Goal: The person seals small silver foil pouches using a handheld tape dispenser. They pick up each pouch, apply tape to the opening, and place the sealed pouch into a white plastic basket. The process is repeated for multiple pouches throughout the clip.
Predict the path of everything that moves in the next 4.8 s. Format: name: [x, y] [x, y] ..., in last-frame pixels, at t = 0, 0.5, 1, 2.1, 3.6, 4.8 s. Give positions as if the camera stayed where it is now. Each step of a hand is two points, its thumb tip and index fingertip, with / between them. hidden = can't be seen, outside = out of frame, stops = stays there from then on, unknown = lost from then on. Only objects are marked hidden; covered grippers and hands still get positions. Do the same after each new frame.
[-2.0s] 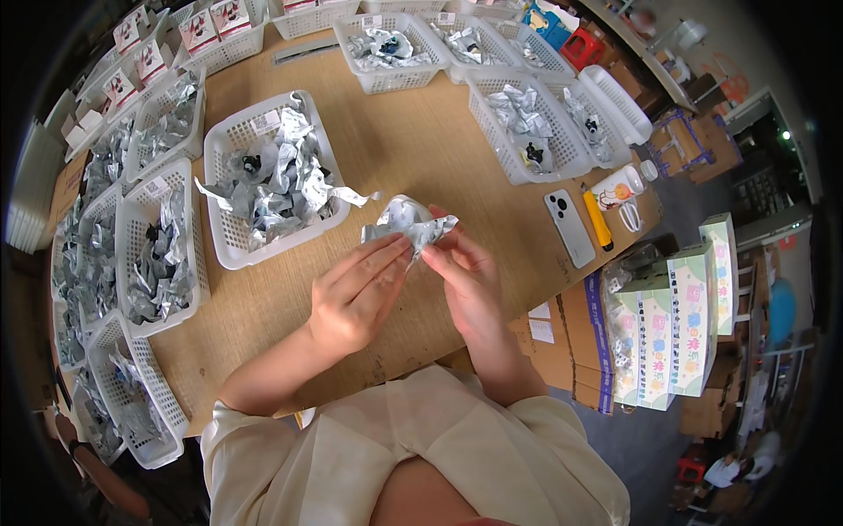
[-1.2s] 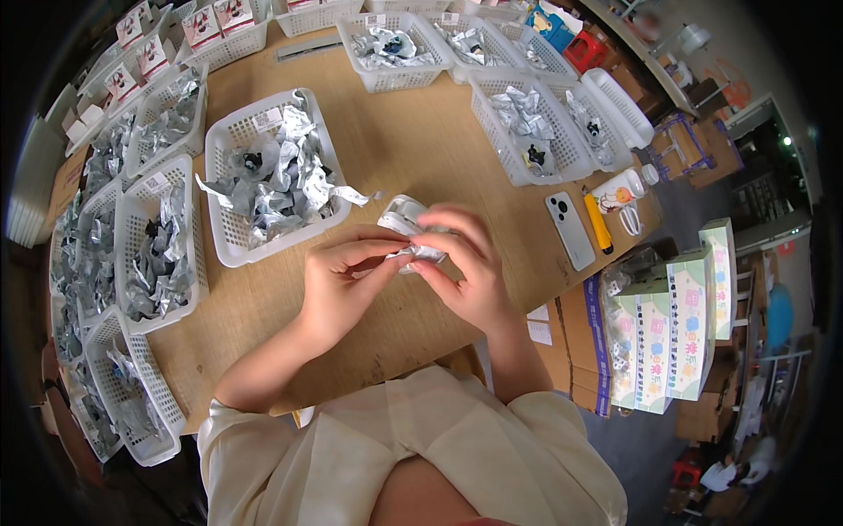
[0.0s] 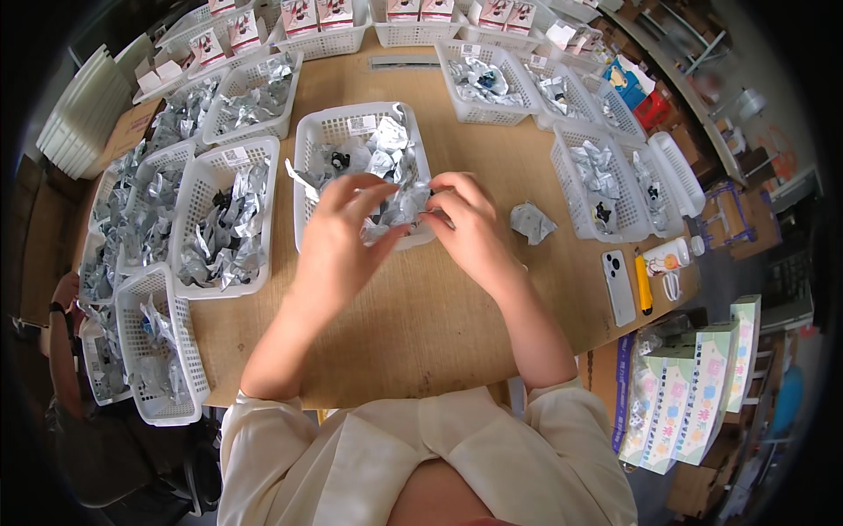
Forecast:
small silver foil pouch: [399, 210] [471, 274] [476, 277] [476, 288] [474, 276] [478, 306]
left hand: [394, 221]/[395, 187] [464, 287]/[470, 269] [479, 316]/[489, 270] [478, 299]/[486, 274] [467, 283]/[473, 266] [449, 269]/[469, 260]
right hand: [428, 220]/[434, 210] [488, 302]/[501, 263] [469, 316]/[491, 274] [474, 318]/[477, 276] [509, 274]/[513, 271] [518, 283]/[510, 277]

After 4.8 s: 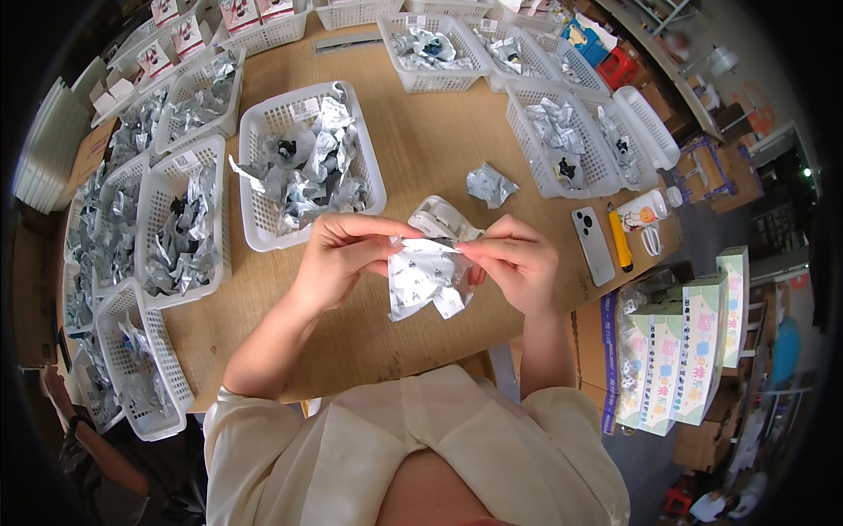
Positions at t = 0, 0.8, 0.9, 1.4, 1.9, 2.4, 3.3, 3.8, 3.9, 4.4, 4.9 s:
small silver foil pouch: [428, 277] [438, 288] [435, 288] [430, 260] [434, 259] [437, 282] [435, 275] [446, 283] stops
left hand: [394, 242]/[414, 230] [399, 251]/[416, 250] [402, 255]/[413, 253] [417, 256]/[409, 254] [407, 255]/[423, 238] [415, 262]/[426, 251] [418, 264]/[424, 254] [433, 277]/[435, 268] [433, 278]/[436, 269] [432, 276]/[437, 267] [428, 273]/[433, 265]
right hand: [472, 249]/[460, 243] [474, 254]/[465, 248] [470, 256]/[462, 250] [462, 250]/[465, 226] [467, 250]/[467, 220] [469, 259]/[455, 252] [507, 231]/[502, 218] [476, 235]/[478, 229] [476, 235]/[478, 232] [498, 242]/[488, 238] [491, 255]/[486, 254]

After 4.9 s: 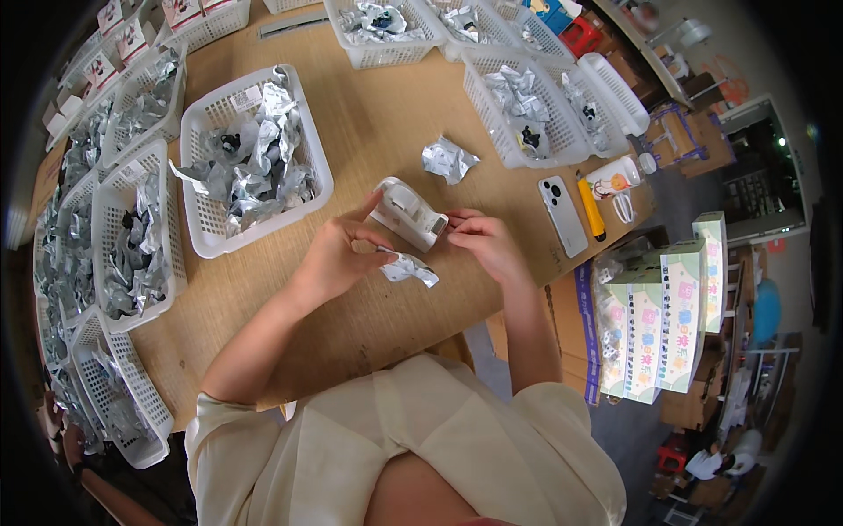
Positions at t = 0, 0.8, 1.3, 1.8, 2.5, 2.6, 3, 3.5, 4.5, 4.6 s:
small silver foil pouch: [407, 268] [387, 227] [391, 228] [397, 244] [391, 257] [383, 270] [390, 272] [390, 278] [383, 276] [383, 275]
left hand: [388, 260]/[392, 251] [389, 273]/[380, 283] [372, 260]/[367, 266] [364, 239]/[361, 233] [370, 245]/[374, 238] [370, 249]/[373, 243] [383, 255]/[381, 248] [383, 256]/[378, 252] [379, 247]/[372, 248] [378, 245]/[372, 247]
right hand: [455, 234]/[449, 233] [436, 245]/[437, 248] [413, 247]/[437, 211] [418, 251]/[432, 209] [452, 215]/[446, 202] [456, 210]/[449, 199] [438, 217]/[440, 214] [462, 219]/[454, 217] [451, 223]/[450, 223] [452, 222]/[450, 222]

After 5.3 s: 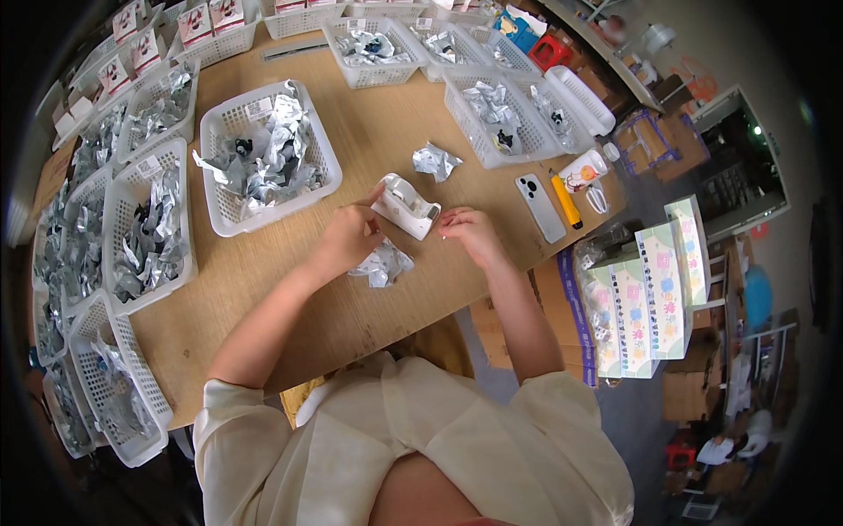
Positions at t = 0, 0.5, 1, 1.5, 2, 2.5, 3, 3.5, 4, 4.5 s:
small silver foil pouch: [382, 264] [397, 213] [408, 196] [404, 208] [405, 219] [421, 227] [414, 233] [464, 180] [448, 169] [448, 168]
small silver foil pouch: hidden hidden hidden hidden hidden hidden hidden hidden [264, 187] [257, 165]
left hand: [376, 237]/[371, 236] [381, 219]/[384, 214] [387, 226]/[389, 224] [367, 209]/[371, 210] [392, 224]/[393, 219] [391, 215]/[394, 206] [384, 222]/[384, 219] [298, 165]/[302, 151] [262, 212]/[266, 176] [278, 170]/[269, 149]
right hand: [438, 226]/[438, 223] [445, 230]/[442, 226] [409, 217]/[407, 207] [382, 216]/[433, 195] [406, 227]/[415, 206] [420, 242]/[445, 184] [445, 221]/[438, 204] [470, 184]/[487, 174] [444, 178]/[450, 162] [441, 184]/[449, 166]

